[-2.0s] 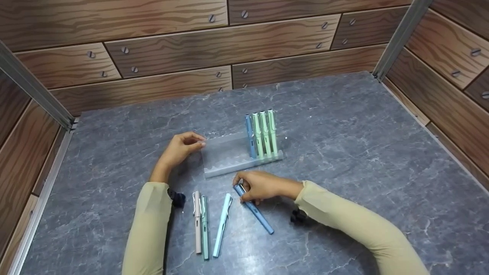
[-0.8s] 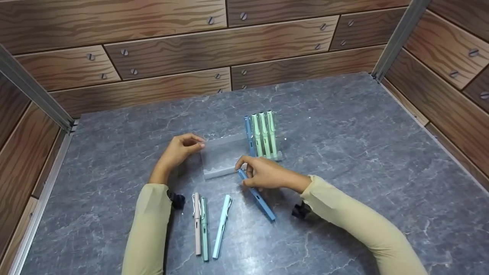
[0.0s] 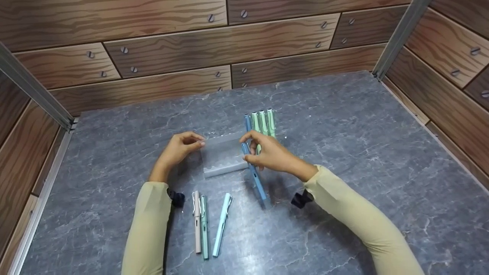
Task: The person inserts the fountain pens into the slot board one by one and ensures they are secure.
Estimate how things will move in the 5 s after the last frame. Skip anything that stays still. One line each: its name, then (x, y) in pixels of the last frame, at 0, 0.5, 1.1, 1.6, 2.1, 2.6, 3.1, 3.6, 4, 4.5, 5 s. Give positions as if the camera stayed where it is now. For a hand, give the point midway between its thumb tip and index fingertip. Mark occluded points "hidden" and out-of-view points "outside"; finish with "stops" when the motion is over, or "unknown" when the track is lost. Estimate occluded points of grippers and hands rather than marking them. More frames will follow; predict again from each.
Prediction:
dark blue fountain pen: (254, 171) (251, 158) (251, 146) (250, 138) (249, 136) (248, 136) (246, 138) stops
right hand: (248, 155) (249, 141) (253, 128) (251, 122) (252, 120) (251, 121) (247, 125) stops

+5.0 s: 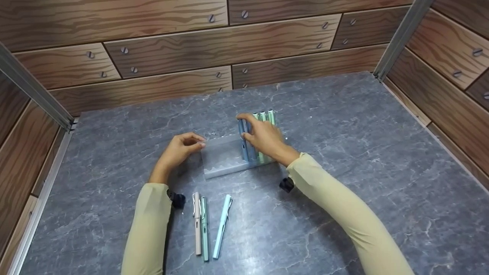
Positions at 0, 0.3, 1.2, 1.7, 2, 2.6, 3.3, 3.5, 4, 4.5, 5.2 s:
light blue fountain pen: (222, 226) (222, 226) (222, 226) (222, 226) (222, 226) (222, 226) (222, 226) (222, 225) (222, 225) (225, 222) (226, 212)
right hand: (246, 129) (246, 129) (242, 141) (238, 168) (238, 180) (235, 196) (235, 205) (235, 205) (236, 206) (241, 202) (247, 195)

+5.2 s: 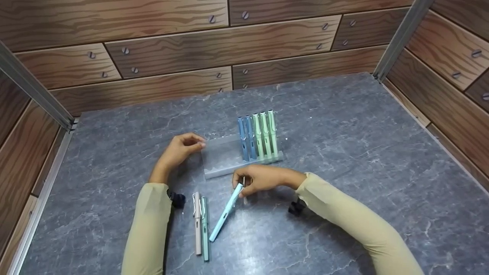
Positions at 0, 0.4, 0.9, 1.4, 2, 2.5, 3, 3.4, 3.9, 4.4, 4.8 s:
light blue fountain pen: (226, 212) (228, 207) (231, 199) (236, 186) (240, 167) (243, 149) (245, 142) (245, 143) (243, 145) stops
right hand: (247, 196) (247, 192) (247, 186) (249, 175) (251, 156) (253, 142) (255, 134) (254, 135) (250, 138) (247, 136) (245, 139)

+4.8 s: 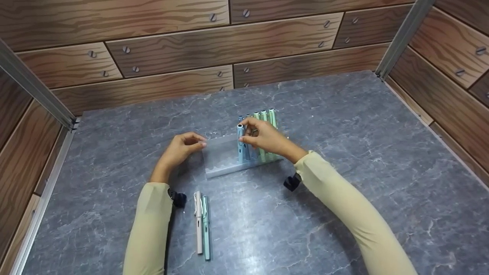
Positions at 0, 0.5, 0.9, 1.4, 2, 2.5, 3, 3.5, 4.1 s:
right hand: (246, 138) (244, 138) (245, 134) (243, 134) (242, 131) (241, 130) (241, 130) (242, 130) (237, 146)

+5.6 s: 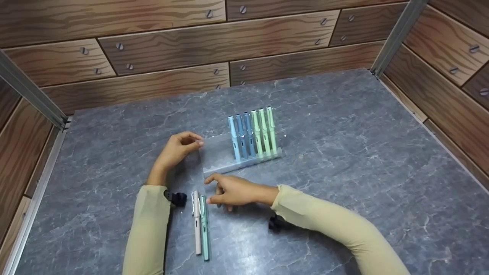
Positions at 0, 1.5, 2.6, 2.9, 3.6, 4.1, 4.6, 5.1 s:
teal green fountain pen: (205, 228) (206, 226) (206, 228) (207, 227) (212, 229) (211, 230) (227, 223) (226, 223)
right hand: (214, 195) (210, 204) (211, 205) (211, 206) (213, 208) (213, 208) (217, 206) (217, 206)

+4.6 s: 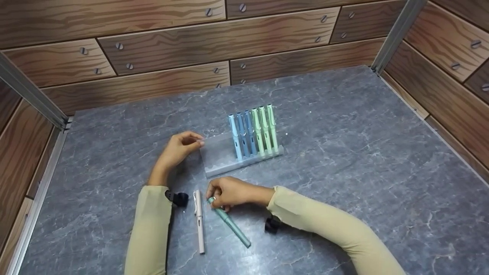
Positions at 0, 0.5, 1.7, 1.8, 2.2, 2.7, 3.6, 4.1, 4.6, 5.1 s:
teal green fountain pen: (229, 222) (228, 222) (232, 221) (232, 221) (235, 215) (237, 204) (237, 185) (237, 176) (235, 161) (234, 150)
right hand: (219, 205) (219, 205) (220, 206) (220, 206) (223, 200) (226, 185) (229, 165) (229, 157) (232, 144) (233, 132)

